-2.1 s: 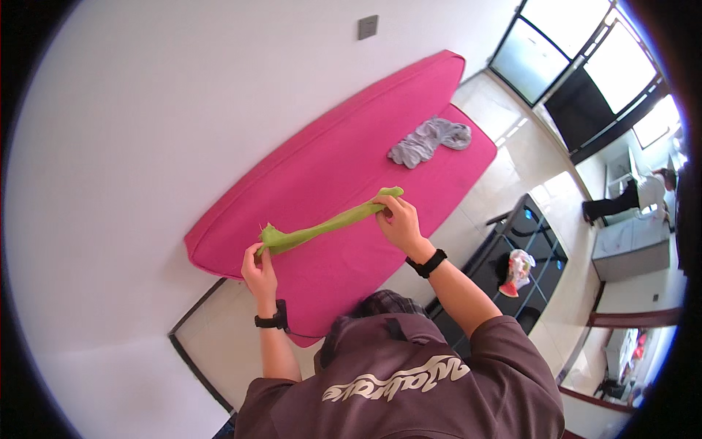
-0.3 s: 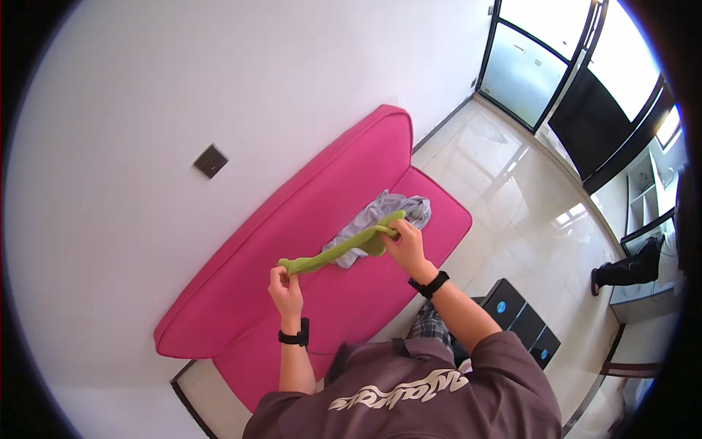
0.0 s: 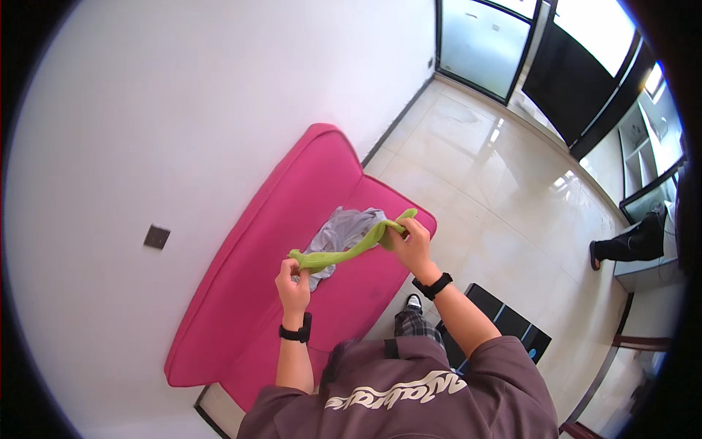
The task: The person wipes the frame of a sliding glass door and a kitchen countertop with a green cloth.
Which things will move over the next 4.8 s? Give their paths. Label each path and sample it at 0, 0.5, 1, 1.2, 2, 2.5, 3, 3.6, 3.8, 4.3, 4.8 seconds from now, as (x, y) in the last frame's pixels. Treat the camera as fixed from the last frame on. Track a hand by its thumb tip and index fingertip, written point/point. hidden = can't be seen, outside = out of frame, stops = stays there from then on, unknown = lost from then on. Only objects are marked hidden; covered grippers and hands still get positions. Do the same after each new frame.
green cloth: (351, 251) (410, 187) (424, 144) (434, 132) (487, 68) (483, 29) (467, 18) (471, 4) (467, 4) (450, 2) outside
left hand: (305, 262)/(299, 263) (357, 192)/(350, 193) (373, 144)/(368, 150) (391, 128)/(386, 134) (449, 57)/(446, 59) (452, 26)/(450, 28) (439, 12)/(436, 13) (456, 5)/(449, 0) (456, 6)/outside (448, 5)/outside (448, 2)/outside
right hand: (390, 226)/(395, 222) (454, 174)/(455, 168) (459, 138)/(461, 133) (465, 127)/(467, 122) (516, 69)/(514, 63) (508, 38)/(507, 32) (490, 23)/(490, 19) (487, 11)/(488, 6) (481, 13)/(482, 6) (458, 8)/outside (456, 4)/outside

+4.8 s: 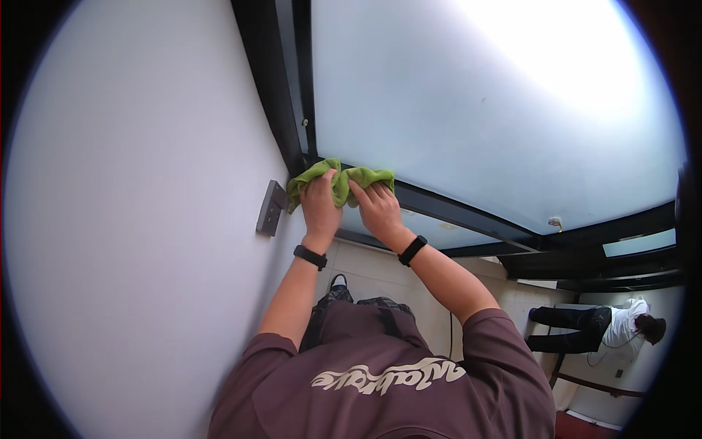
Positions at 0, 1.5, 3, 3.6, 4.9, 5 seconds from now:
green cloth: (341, 182) (473, 227) (397, 203) (371, 198) (507, 244) (517, 246)
left hand: (338, 188)/(334, 167) (450, 225)/(455, 215) (374, 202)/(366, 186) (348, 194)/(337, 178) (481, 237)/(484, 223) (492, 241)/(496, 229)
right hand: (362, 199)/(352, 177) (488, 239)/(499, 225) (432, 217)/(427, 202) (410, 212)/(399, 194) (522, 261)/(525, 255) (531, 259)/(538, 253)

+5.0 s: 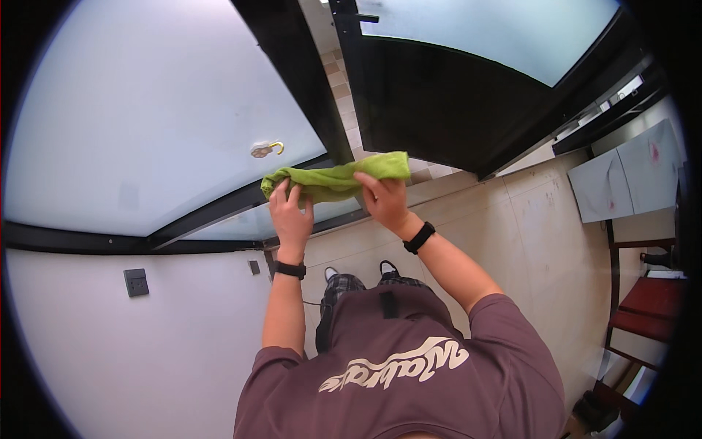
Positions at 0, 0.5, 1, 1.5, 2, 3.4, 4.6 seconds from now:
green cloth: (331, 181) (336, 173) (340, 178) (373, 170) (435, 136) (522, 60) (570, 82)
left hand: (306, 195)/(298, 180) (327, 189)/(318, 169) (324, 184)/(322, 167) (332, 180)/(326, 173) (408, 149)/(404, 141) (498, 67)/(491, 41) (553, 79)/(551, 58)
right hand: (361, 182)/(352, 174) (351, 164)/(362, 139) (359, 168)/(359, 151) (397, 159)/(401, 150) (459, 121)/(463, 115) (544, 76)/(550, 59) (579, 98)/(602, 99)

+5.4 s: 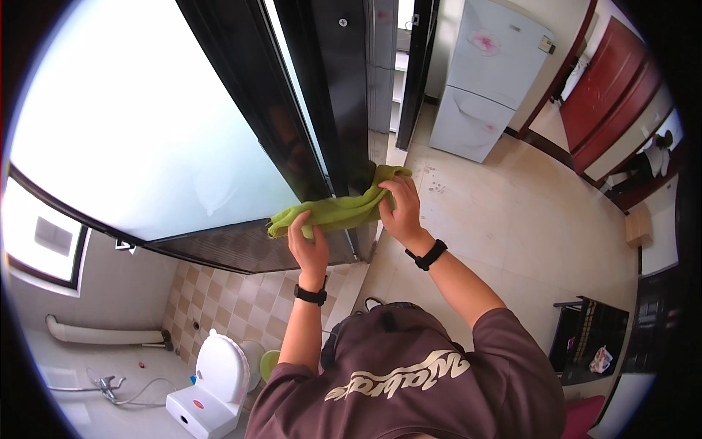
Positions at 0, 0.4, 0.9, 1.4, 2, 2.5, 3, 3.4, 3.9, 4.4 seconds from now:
green cloth: (340, 210) (343, 212) (353, 206) (368, 180) (368, 201) (396, 176) (435, 124) (455, 92) (444, 64) (427, 40)
left hand: (312, 220)/(305, 209) (303, 220)/(300, 211) (332, 211)/(330, 200) (352, 197)/(356, 183) (350, 212)/(346, 201) (393, 197)/(393, 184) (420, 132)/(418, 128) (433, 91)/(433, 87) (421, 58)/(420, 54) (401, 32)/(400, 29)
right hand: (383, 192)/(384, 178) (388, 191)/(390, 184) (391, 177)/(395, 158) (378, 159)/(387, 135) (374, 169)/(377, 152) (402, 142)/(405, 133) (447, 101)/(449, 95) (470, 85)/(474, 80) (463, 61)/(467, 58) (447, 39)/(451, 36)

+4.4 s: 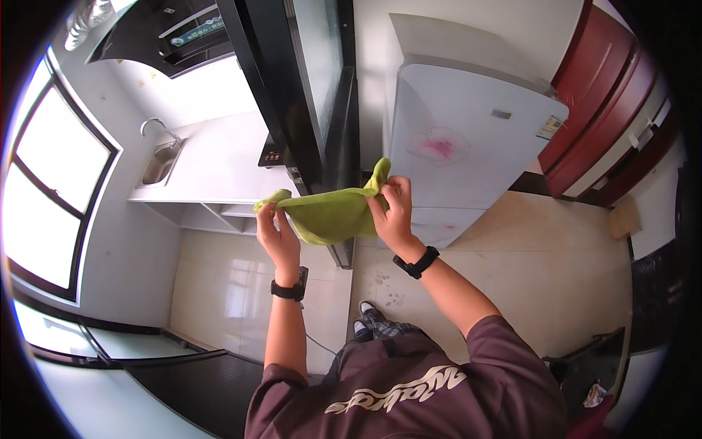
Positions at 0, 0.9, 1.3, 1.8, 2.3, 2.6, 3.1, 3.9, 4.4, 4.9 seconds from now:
green cloth: (329, 214) (299, 171) (307, 170) (320, 187) (320, 195) (315, 190) (304, 180) (306, 182) (306, 177) (309, 172)
left hand: (278, 205)/(275, 199) (268, 148)/(269, 135) (293, 148)/(289, 133) (312, 174)/(306, 162) (309, 189)/(303, 181) (304, 191)/(300, 185) (284, 177)/(277, 169) (296, 168)/(294, 153) (294, 158)/(287, 132) (300, 160)/(299, 137)
right hand: (369, 192)/(375, 185) (307, 162)/(322, 141) (325, 158)/(342, 146) (337, 176)/(353, 167) (336, 187)/(343, 183) (326, 182)/(333, 179) (328, 163)/(336, 159) (310, 171)/(334, 154) (317, 168)/(338, 152) (320, 159)/(336, 137)

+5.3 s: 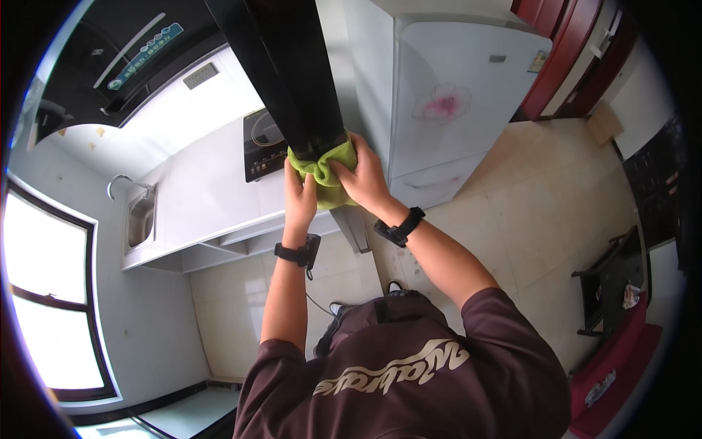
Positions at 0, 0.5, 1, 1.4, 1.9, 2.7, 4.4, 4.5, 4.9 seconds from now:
green cloth: (325, 173) (330, 196) (332, 206) (332, 207) (332, 205) (325, 173) (335, 180) (334, 178) (329, 151)
left hand: (310, 169)/(301, 145) (315, 187)/(310, 169) (319, 201)/(313, 183) (318, 205)/(306, 182) (322, 205)/(316, 185) (311, 161)/(314, 147) (331, 182)/(335, 166) (328, 180)/(332, 163) (321, 155)/(331, 142)
right hand: (333, 157)/(342, 129) (341, 185)/(346, 163) (345, 196)/(348, 173) (345, 197)/(346, 174) (343, 197)/(351, 173) (343, 175)/(343, 161) (345, 151)/(357, 138) (344, 149)/(355, 134) (347, 122)/(353, 99)

